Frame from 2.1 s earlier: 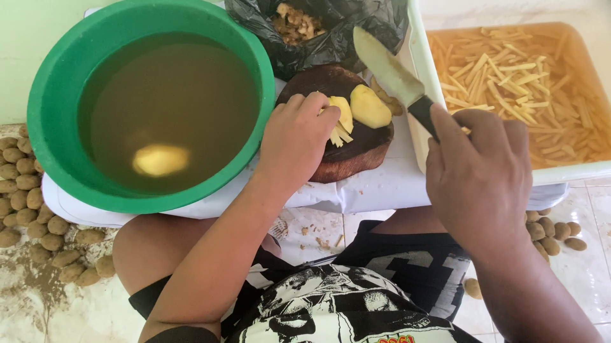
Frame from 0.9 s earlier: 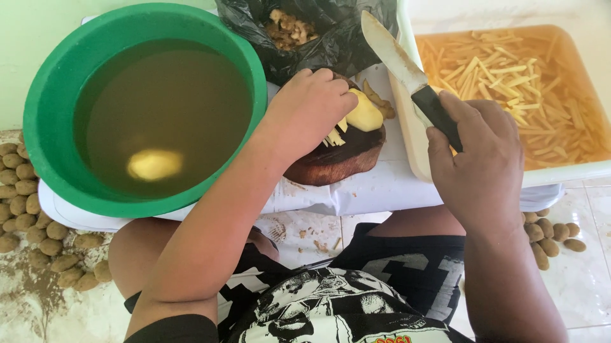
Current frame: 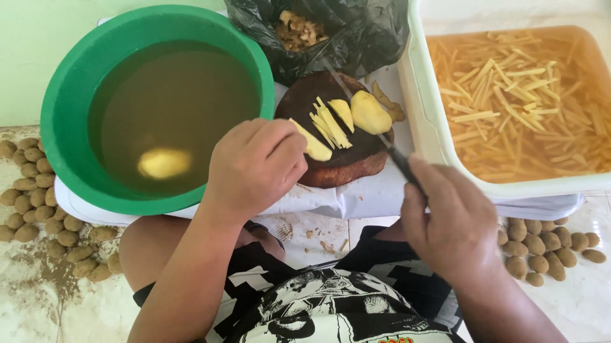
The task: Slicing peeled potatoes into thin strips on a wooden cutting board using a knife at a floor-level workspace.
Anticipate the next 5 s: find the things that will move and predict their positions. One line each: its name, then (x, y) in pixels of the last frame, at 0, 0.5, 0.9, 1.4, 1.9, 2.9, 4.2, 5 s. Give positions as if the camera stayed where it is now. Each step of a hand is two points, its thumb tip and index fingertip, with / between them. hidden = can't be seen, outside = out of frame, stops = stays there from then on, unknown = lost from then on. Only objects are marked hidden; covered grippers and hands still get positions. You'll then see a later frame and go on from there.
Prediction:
black-handled kitchen knife: (374, 129) (344, 154) (337, 161) (333, 159) (331, 158) (330, 156) (333, 162) (333, 161)
peeled potato slice: (311, 142) (312, 161) (312, 143) stops
left hand: (293, 142)/(300, 145) (304, 155)/(306, 172) (307, 152)/(307, 148) (321, 158)/(309, 143) (317, 162)/(309, 143) stops
right hand: (412, 182)/(419, 159) (374, 187)/(370, 167) (365, 199)/(359, 172) (357, 201)/(351, 174) (358, 206)/(354, 174) (361, 206)/(351, 169) (368, 211)/(360, 179) (359, 210)/(357, 177)

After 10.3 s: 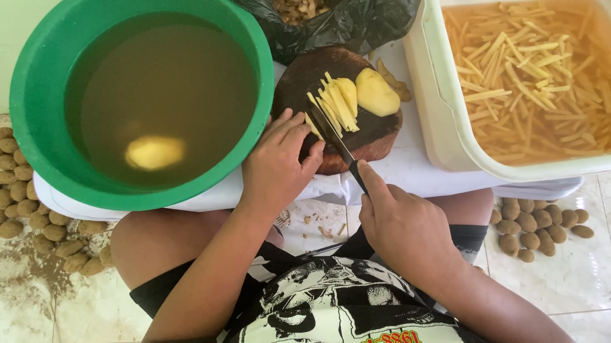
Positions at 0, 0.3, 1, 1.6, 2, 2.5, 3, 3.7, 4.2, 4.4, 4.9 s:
black-handled kitchen knife: (341, 148) (338, 152) (336, 152) (335, 152) (335, 153) (333, 151) (359, 171) (347, 145) (370, 144) (377, 138) (387, 109)
bunch of thin potato strips: (337, 106) (337, 106) (337, 106) (337, 106) (337, 106) (337, 106) (337, 106) (337, 106) (344, 115) (350, 115) (347, 120)
left hand: (315, 146)/(307, 129) (310, 147)/(307, 128) (310, 147)/(307, 129) (310, 147)/(309, 130) (311, 148)/(308, 130) (313, 148)/(308, 128) (312, 143)/(306, 125) (313, 141)/(311, 123) (325, 127)/(336, 94) (336, 121)/(348, 100) (329, 109)/(335, 98)
right hand: (371, 197)/(369, 163) (368, 199)/(364, 164) (366, 201)/(362, 167) (363, 205)/(362, 167) (365, 205)/(361, 167) (367, 210)/(360, 165) (397, 222)/(395, 179) (378, 191)/(377, 155) (409, 199)/(392, 163) (394, 206)/(396, 157) (396, 213)/(411, 130)

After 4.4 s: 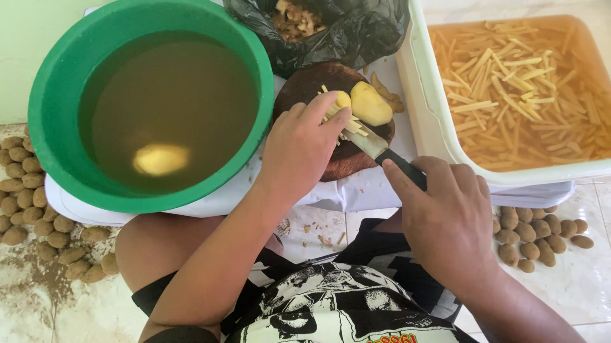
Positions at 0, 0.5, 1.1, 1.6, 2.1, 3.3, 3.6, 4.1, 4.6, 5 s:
black-handled kitchen knife: (372, 146) (381, 118) (386, 115) (419, 71) (417, 73) (419, 74) (421, 74) (434, 124) (343, 143) (341, 147)
peeled potato slice: (342, 100) (342, 100) (342, 100) (353, 112) hidden (364, 108) (364, 107) (339, 81) (321, 152) (315, 131)
left hand: (333, 130)/(344, 110) (326, 118)/(332, 108) (330, 113)/(336, 108) (339, 103)/(342, 105) (349, 100)/(351, 101) (345, 99)/(353, 91) (345, 99)/(351, 95) (303, 88)/(320, 71) (306, 161)/(314, 151) (304, 151)/(310, 135)
right hand: (390, 211)/(390, 163) (392, 217)/(403, 137) (394, 200)/(412, 133) (461, 129)/(455, 97) (457, 128)/(456, 97) (457, 129)/(461, 94) (459, 131)/(464, 97) (455, 163)/(460, 132) (373, 191)/(363, 158) (369, 194)/(363, 161)

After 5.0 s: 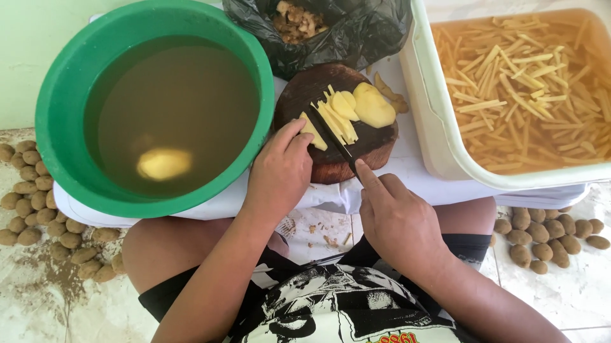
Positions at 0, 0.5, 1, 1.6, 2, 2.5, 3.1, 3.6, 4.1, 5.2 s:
black-handled kitchen knife: (341, 148) (335, 153) (340, 162) (340, 158) (338, 149) (368, 160) (382, 148) (336, 155) (334, 157) (335, 151)
left hand: (303, 152)/(310, 136) (317, 155)/(309, 137) (310, 154)/(310, 140) (313, 156)/(311, 140) (313, 157)/(308, 138) (313, 147)/(320, 111) (307, 193)/(302, 198) (314, 160)/(317, 142) stops
right hand: (371, 196)/(363, 162) (366, 203)/(357, 168) (379, 210)/(360, 178) (381, 204)/(357, 171) (377, 195)/(354, 167) (414, 202)/(398, 184) (424, 191)/(417, 176) (368, 204)/(360, 171) (367, 211)/(355, 172) (370, 198)/(361, 167)

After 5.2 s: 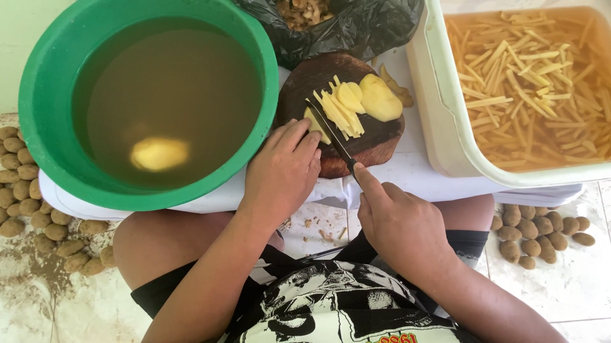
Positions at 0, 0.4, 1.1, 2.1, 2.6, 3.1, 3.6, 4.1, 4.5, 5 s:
right hand: (373, 196)/(365, 164) (372, 199)/(364, 166) (371, 203)/(375, 166) (371, 201)/(364, 168) (373, 199)/(376, 162) (370, 199)/(365, 166) (369, 199)/(365, 167) (375, 204)/(363, 164) (378, 200)/(379, 163) (368, 199)/(363, 163)

